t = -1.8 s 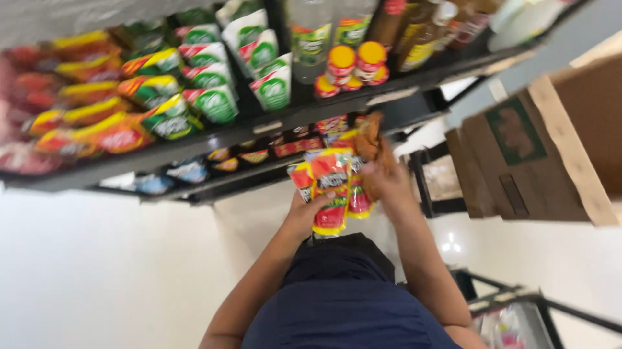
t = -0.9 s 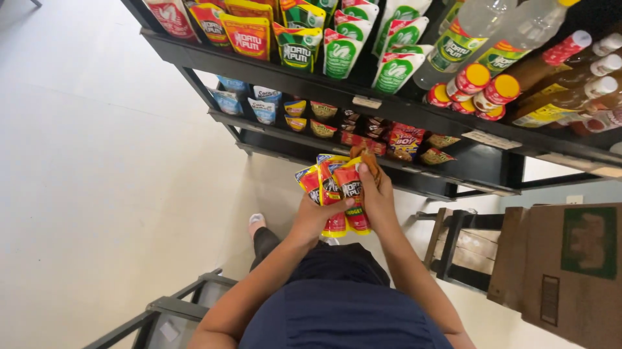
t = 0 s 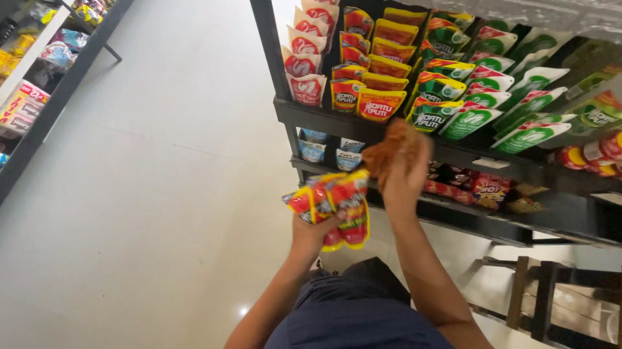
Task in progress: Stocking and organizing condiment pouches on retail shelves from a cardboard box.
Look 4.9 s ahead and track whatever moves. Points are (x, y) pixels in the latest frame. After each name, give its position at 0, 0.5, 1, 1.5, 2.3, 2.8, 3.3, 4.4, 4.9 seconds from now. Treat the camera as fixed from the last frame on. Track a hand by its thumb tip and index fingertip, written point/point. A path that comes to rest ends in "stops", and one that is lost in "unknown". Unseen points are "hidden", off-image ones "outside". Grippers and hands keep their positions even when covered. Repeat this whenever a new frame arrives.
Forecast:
orange cleaning cloth: (391, 153) (357, 178) (361, 190) (357, 95) hidden hidden hidden hidden (345, 85)
bunch of red and yellow Datu Puti pouches: (316, 207) (296, 168) (307, 155) (270, 120) (279, 107) (285, 104) stops
red and yellow Datu Puti pouch: (351, 207) (320, 155) (338, 154) (301, 122) (307, 113) stops
left hand: (348, 216)/(340, 199) (313, 165)/(305, 154) (328, 158)/(319, 143) (292, 126)/(284, 109) (298, 115)/(294, 100) (304, 113)/(297, 97) (302, 115)/(296, 97) (302, 117)/(295, 105) (303, 116)/(298, 104)
right hand: (388, 150)/(386, 138) (366, 186)/(355, 185) (336, 171)/(337, 168) (364, 75)/(365, 66) (357, 23)/(366, 21) (341, 12)/(349, 19) (351, 69)/(356, 54) (360, 78)/(361, 80) (332, 61)/(338, 45)

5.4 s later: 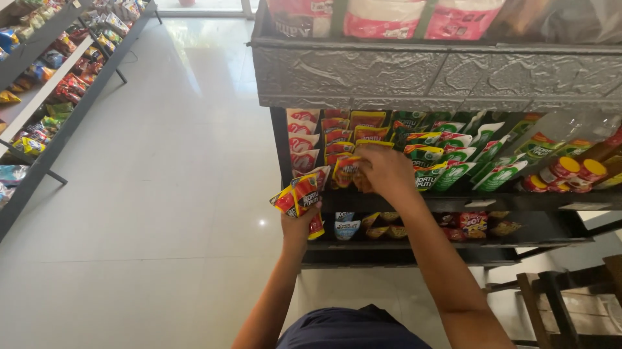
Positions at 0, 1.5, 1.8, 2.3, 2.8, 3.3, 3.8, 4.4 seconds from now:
orange cleaning cloth: (362, 178) (349, 212) (358, 221) (381, 209) (355, 235) (360, 230) (364, 225) (356, 224)
bunch of red and yellow Datu Puti pouches: (296, 203) (317, 205) (320, 211) (338, 238) (325, 228) (297, 221) (297, 215) (297, 210)
red and yellow Datu Puti pouch: (309, 197) (333, 197) (340, 200) (354, 242) (346, 221) (305, 202) (306, 195) (307, 193)
left hand: (320, 204)/(310, 195) (329, 208)/(326, 201) (326, 210)/(325, 205) (356, 240)/(357, 228) (335, 223)/(333, 215) (315, 218)/(311, 212) (314, 211)/(309, 207) (314, 207)/(308, 199)
right hand: (353, 165)/(353, 156) (339, 240)/(338, 220) (372, 219)/(369, 203) (394, 180)/(381, 187) (342, 231)/(351, 210) (354, 194)/(353, 184) (345, 204)/(341, 194) (339, 205)/(337, 197)

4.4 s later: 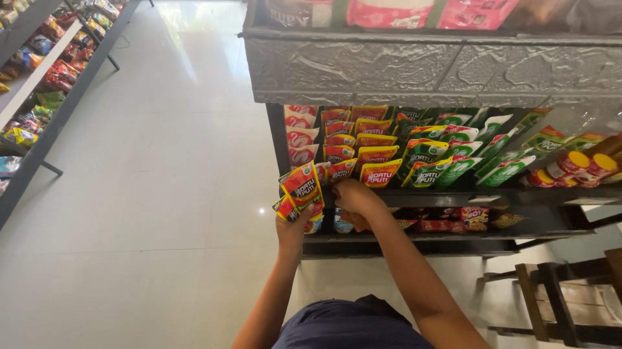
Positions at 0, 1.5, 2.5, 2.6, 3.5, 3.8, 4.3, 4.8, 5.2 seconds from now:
orange cleaning cloth: (356, 220) (355, 219) (353, 206) (360, 198) hidden hidden (351, 209) (364, 216) (356, 216)
bunch of red and yellow Datu Puti pouches: (294, 208) (294, 211) (314, 211) (318, 207) (306, 222) (307, 226) (325, 192) (342, 200) (332, 209)
red and yellow Datu Puti pouch: (304, 190) (302, 187) (335, 191) (340, 190) (347, 161) (340, 139) (344, 166) stops
red and yellow Datu Puti pouch: (341, 171) (338, 146) stops
left hand: (312, 205)/(305, 197) (312, 206)/(307, 201) (339, 218)/(335, 203) (340, 216)/(335, 205) (319, 217)/(313, 212) (303, 211)/(313, 210) (305, 195)/(331, 193) (323, 197)/(347, 195) (319, 210)/(337, 203)
right hand: (338, 201)/(336, 193) (347, 203)/(336, 192) (343, 201)/(349, 183) (338, 198)/(344, 178) (357, 155)/(353, 142) (341, 154)/(338, 142) (316, 235)/(312, 204) (337, 237)/(336, 209) (338, 243)/(330, 212)

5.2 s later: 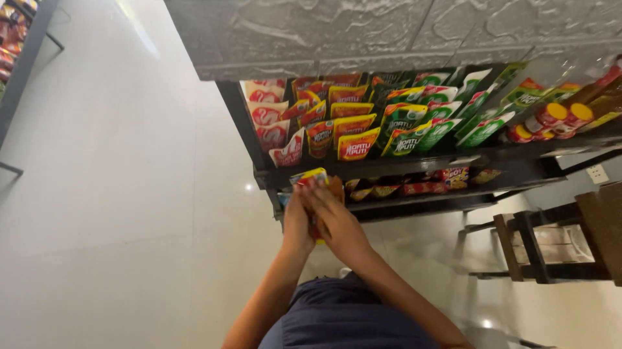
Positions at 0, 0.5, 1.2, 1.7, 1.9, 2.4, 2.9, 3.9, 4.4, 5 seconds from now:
orange cleaning cloth: (334, 190) (327, 193) (316, 229) (358, 188) hidden hidden hidden hidden (416, 231) (601, 284)
bunch of red and yellow Datu Puti pouches: (310, 184) (315, 208) (290, 205) (315, 221) (324, 227) (281, 189) (301, 156) (311, 146) (311, 146) hidden
left hand: (296, 186)/(315, 178) (288, 196)/(300, 191) (262, 188)/(281, 181) (331, 209)/(333, 197) (326, 216)/(325, 207) (303, 175)/(303, 169) (291, 138)/(290, 133) (311, 159)/(314, 134) (405, 219)/(402, 208) (591, 280)/(609, 268)
right hand: (318, 219)/(307, 188) (321, 223)/(322, 184) (304, 234)/(304, 222) (323, 196)/(327, 194) (344, 168)/(352, 183) (314, 179)/(321, 172) (331, 140)/(338, 130) (322, 181)/(325, 163) (448, 219)/(426, 215) (598, 288)/(609, 283)

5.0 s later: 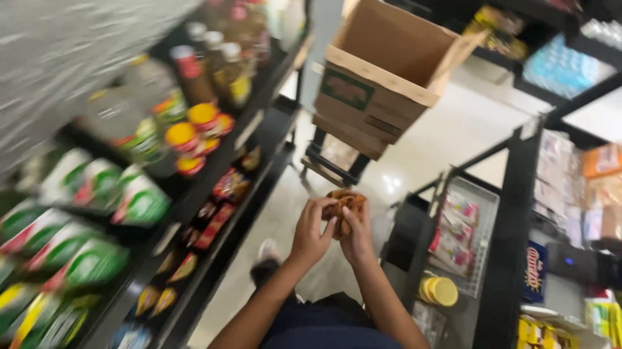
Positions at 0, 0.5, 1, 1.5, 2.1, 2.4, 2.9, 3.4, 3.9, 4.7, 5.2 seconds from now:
orange cleaning cloth: (343, 208) (429, 173) (432, 92) (372, 146) (382, 147) (399, 128) (418, 173) (404, 125) (401, 143) (388, 77) (333, 101)
red and yellow Datu Puti budget pouch: hidden hidden (383, 148) (383, 148) (384, 131) (379, 98) (371, 82) (373, 69) (380, 62) (369, 76) (304, 123)
red and yellow Datu Puti budget pouch: hidden hidden (396, 106) (396, 106) (396, 106) (396, 106) (396, 146) (376, 103) (387, 121) hidden hidden
left hand: (332, 217)/(331, 201) (375, 137)/(376, 128) (353, 110)/(353, 107) (358, 106)/(358, 101) (366, 106)/(365, 99) (371, 112)/(368, 84) (364, 112)/(357, 104) (361, 101)/(352, 96) (367, 100)/(359, 91) (356, 111)/(364, 106) (317, 134)/(327, 126)
right hand: (347, 208)/(352, 193) (428, 179)/(443, 165) (455, 83)/(435, 91) (376, 125)/(374, 120) (371, 141)/(369, 136) (374, 132)/(360, 120) (408, 165)/(407, 167) (389, 115)/(384, 124) (388, 134)/(391, 139) (368, 100)/(369, 77) (326, 125)/(321, 103)

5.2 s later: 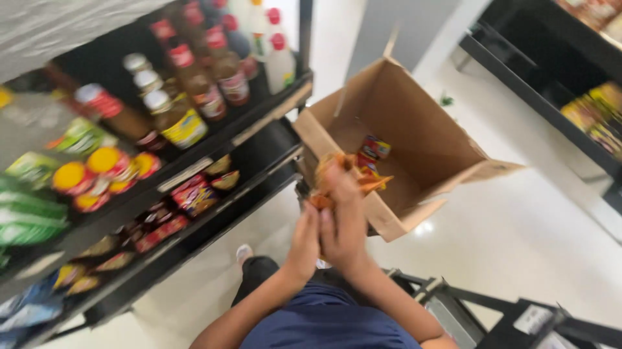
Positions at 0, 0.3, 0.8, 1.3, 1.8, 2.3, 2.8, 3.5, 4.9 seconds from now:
orange cleaning cloth: (348, 179) (281, 257) (154, 264) (69, 290) outside outside outside outside outside
red and yellow Datu Puti budget pouch: (287, 202) (195, 234) outside outside outside outside hidden outside outside
left hand: (315, 208)/(337, 196) (217, 210)/(230, 198) (178, 287)/(184, 280) outside outside outside outside outside outside
right hand: (327, 206)/(330, 177) (288, 253)/(267, 242) (153, 250)/(157, 249) (79, 267)/(62, 264) outside outside outside outside outside

